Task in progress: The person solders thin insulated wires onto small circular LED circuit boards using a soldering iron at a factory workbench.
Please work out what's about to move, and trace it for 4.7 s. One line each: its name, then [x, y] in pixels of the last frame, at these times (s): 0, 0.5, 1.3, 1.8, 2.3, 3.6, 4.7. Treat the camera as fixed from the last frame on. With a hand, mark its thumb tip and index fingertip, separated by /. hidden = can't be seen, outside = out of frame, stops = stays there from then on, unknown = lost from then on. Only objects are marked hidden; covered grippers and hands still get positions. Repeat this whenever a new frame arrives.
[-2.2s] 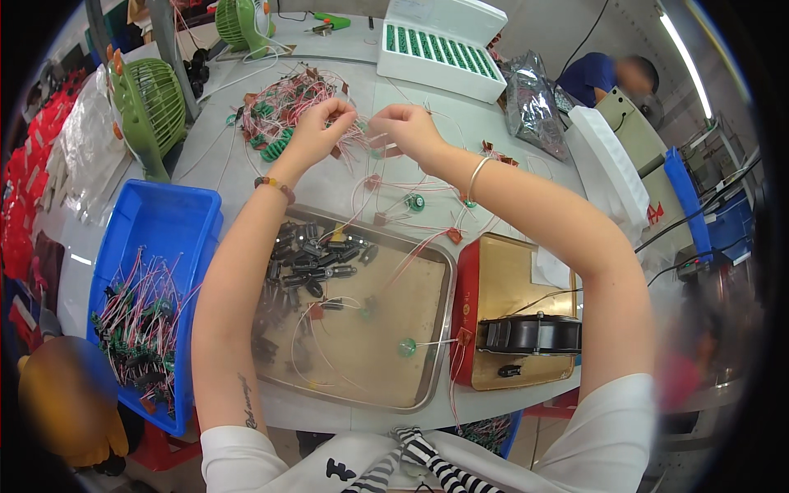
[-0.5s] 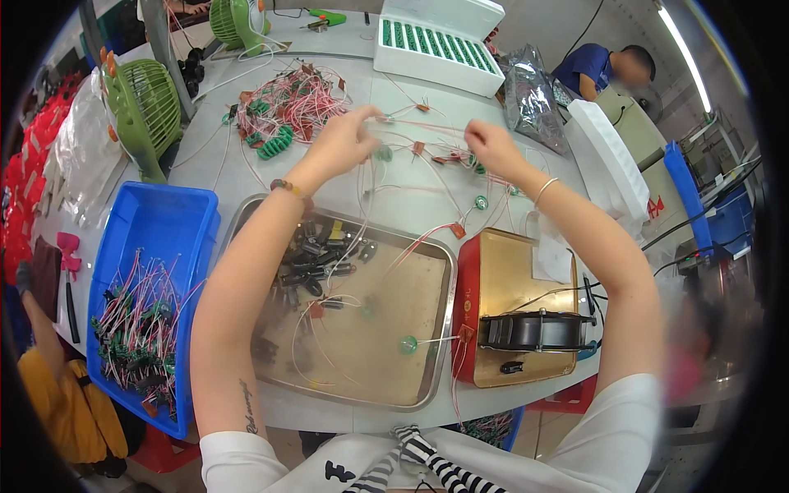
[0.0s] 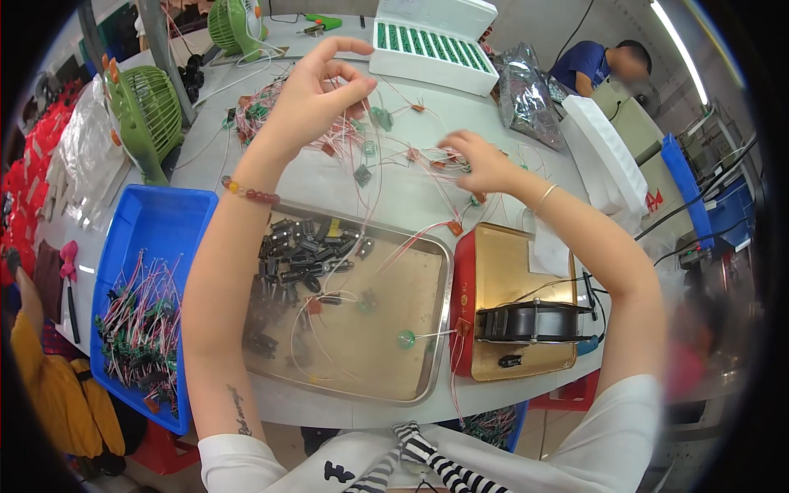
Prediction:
wired circuit board with round green speaker: [369, 148] [376, 149] [466, 385] [436, 298] [406, 341] [394, 363] [394, 363]
red and white wire harness with green disc: [454, 160] hidden hidden hidden hidden [476, 160] [476, 160]
left hand: [373, 85]/[372, 58] [381, 117]/[372, 63] [414, 214]/[432, 175] [427, 259]/[429, 247] [414, 306]/[421, 289] [363, 297]/[363, 278] [371, 316]/[379, 302]
right hand: [458, 166]/[444, 152] [377, 122]/[364, 119] [468, 307]/[479, 253] outside outside [500, 428]/[498, 427] [530, 401]/[530, 396]

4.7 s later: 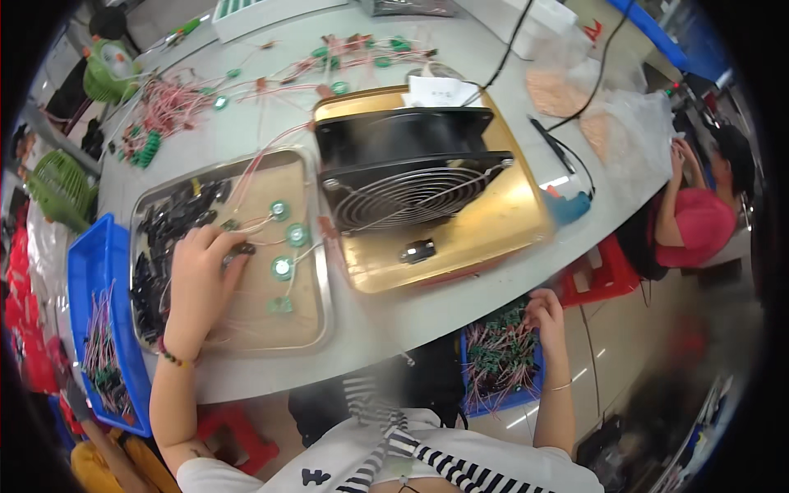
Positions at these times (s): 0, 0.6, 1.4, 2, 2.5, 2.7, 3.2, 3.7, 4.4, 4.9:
teal soldering gun: [566, 206] [566, 206] [551, 212] [644, 285] [585, 357] [574, 363] [566, 356] [566, 352] [559, 355] [559, 353]
small black plastic holder: [243, 249] [235, 258] [228, 240] [230, 248] [379, 269] [376, 261] stops
wired circuit board with green speaker and copper tab: [324, 232] [324, 232] [324, 232] [324, 232] hidden hidden hidden [326, 238] [322, 251] [319, 256]
left hand: [247, 258]/[245, 239] [234, 272]/[227, 267] [229, 250]/[220, 237] [225, 255]/[222, 242] [359, 274]/[360, 256] [363, 272]/[363, 256] [323, 261]/[324, 254] [330, 239]/[323, 227] [313, 258]/[333, 237] [309, 262]/[333, 241]
right hand: [535, 305]/[533, 298] [585, 235]/[581, 198] [560, 222]/[542, 182] [623, 317]/[618, 267] [560, 368]/[566, 320] [550, 377]/[560, 329] [536, 363]/[552, 325] [537, 364]/[553, 323] [530, 368]/[543, 328] [530, 365]/[543, 326]

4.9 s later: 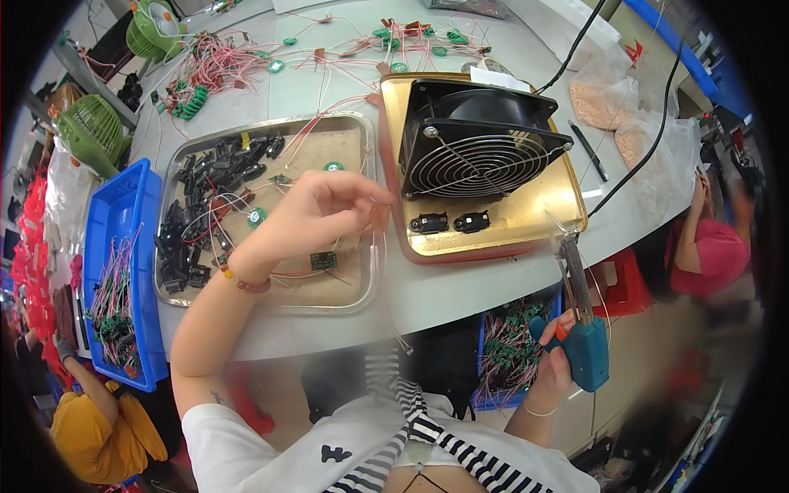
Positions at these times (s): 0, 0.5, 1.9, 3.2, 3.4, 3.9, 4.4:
teal soldering gun: [587, 339] [585, 338] [584, 340] [581, 347] [577, 347] [544, 356] [537, 358]
wired circuit board with green speaker and copper tab: [377, 216] [380, 217] [353, 216] [403, 253] [399, 250] [394, 230] [391, 227]
left hand: [364, 222]/[390, 205] [366, 220]/[390, 204] [357, 205]/[393, 179] [432, 270]/[428, 265] [431, 260]/[423, 254] [423, 234]/[413, 230] [425, 234]/[417, 231]
right hand: [556, 352]/[570, 316] [554, 352]/[569, 315] [555, 354]/[568, 320] [553, 358]/[561, 324] [545, 363]/[551, 327] [504, 373]/[515, 338] [498, 373]/[512, 338]

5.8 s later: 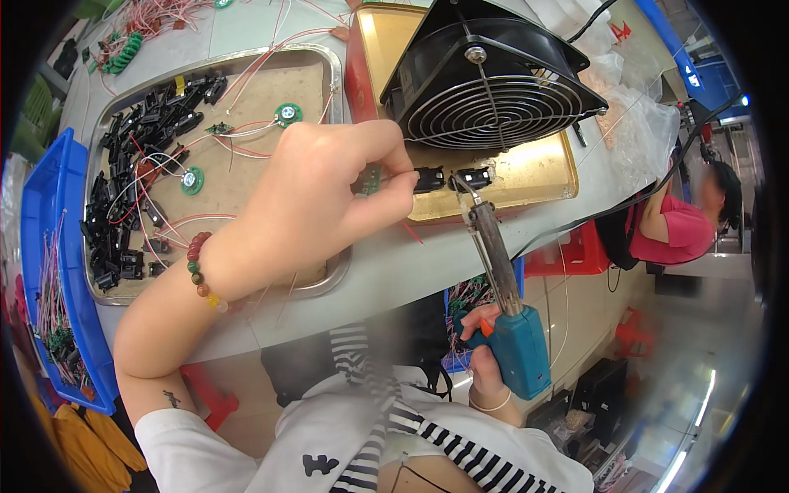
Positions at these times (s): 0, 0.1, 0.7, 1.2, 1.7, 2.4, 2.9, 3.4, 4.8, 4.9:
teal soldering gun: [518, 333] [514, 334] [509, 333] [505, 330] [502, 331] [516, 333] [519, 333] [525, 327] [507, 327] [508, 327]
wired circuit board with green speaker and copper tab: [367, 180] [368, 181] [372, 183] [373, 182] [372, 182] [372, 180] [372, 176] [383, 173] [395, 168] [394, 168]
left hand: [397, 178]/[387, 177] [399, 178]/[386, 176] [400, 181]/[386, 178] [399, 182]/[382, 180] [398, 184]/[381, 180] [398, 183]/[383, 177] [397, 177]/[386, 171] [358, 224]/[374, 190] [381, 174]/[377, 162] [382, 174]/[378, 163]
right hand: [473, 346]/[487, 312] [468, 346]/[482, 315] [464, 347]/[472, 328] [455, 347]/[467, 327] [449, 344]/[460, 328] [474, 355]/[485, 305] [473, 357]/[486, 306] [486, 351]/[496, 299] [469, 343]/[471, 325] [469, 343]/[470, 326]

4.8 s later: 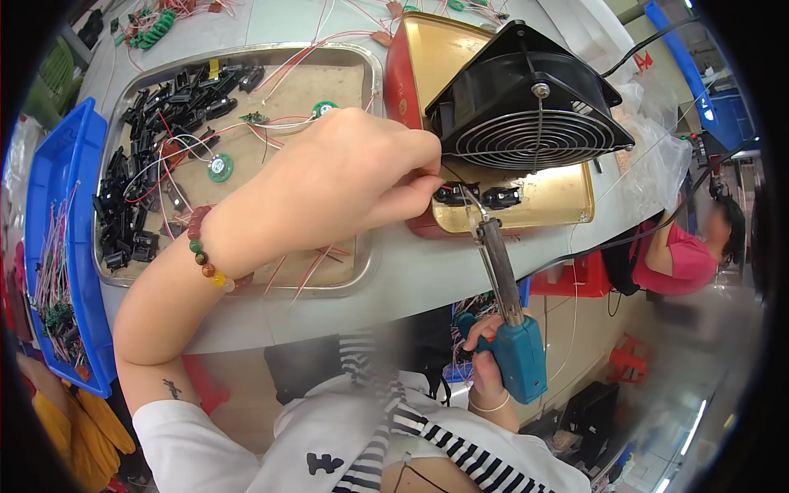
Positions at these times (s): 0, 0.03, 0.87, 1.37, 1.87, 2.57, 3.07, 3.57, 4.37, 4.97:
teal soldering gun: [518, 340] [518, 340] [511, 342] [508, 342] [515, 346] [529, 348] [538, 341] [543, 330] [532, 335] [535, 339]
small black plastic holder: [457, 194] [457, 194] [457, 194] [457, 194] [457, 194] [457, 194] [472, 210] hidden hidden hidden
wired circuit board with green speaker and copper tab: [434, 180] [434, 180] [436, 183] [437, 184] [438, 186] [368, 181] [427, 194] hidden hidden hidden
wired circuit board with round green speaker: hidden hidden hidden hidden hidden [310, 232] [310, 232] [310, 232] [310, 232] [295, 219]
left hand: [420, 184]/[418, 172] [421, 184]/[418, 173] [421, 183]/[413, 174] [420, 183]/[412, 174] [422, 182]/[413, 176] [411, 152]/[379, 132] [445, 222]/[422, 186] unknown
right hand: [481, 354]/[482, 337] [481, 354]/[481, 337] [470, 346]/[479, 338] [468, 346]/[476, 337] [474, 354]/[481, 328] [495, 362]/[501, 321] [511, 354]/[519, 317] [514, 341]/[520, 301] [505, 346]/[515, 307] [513, 345]/[513, 313]

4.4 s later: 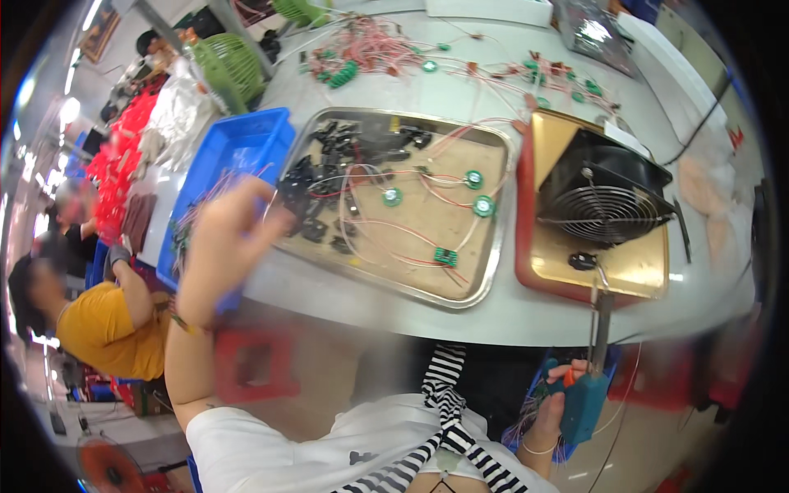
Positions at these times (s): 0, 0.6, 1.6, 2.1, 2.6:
teal soldering gun: [588, 394] [591, 402] [587, 407] stops
wired circuit board with round green speaker: [445, 255] [436, 247] [439, 209] [462, 251] [489, 275]
left hand: [276, 222]/[265, 215] [437, 267]/[436, 242] [447, 213]/[417, 240] [468, 270]/[478, 257] [478, 297]/[501, 267]
right hand: [562, 395]/[582, 368] [569, 399]/[581, 377] [567, 401]/[576, 387] [566, 401]/[569, 392] [565, 402]/[573, 393]

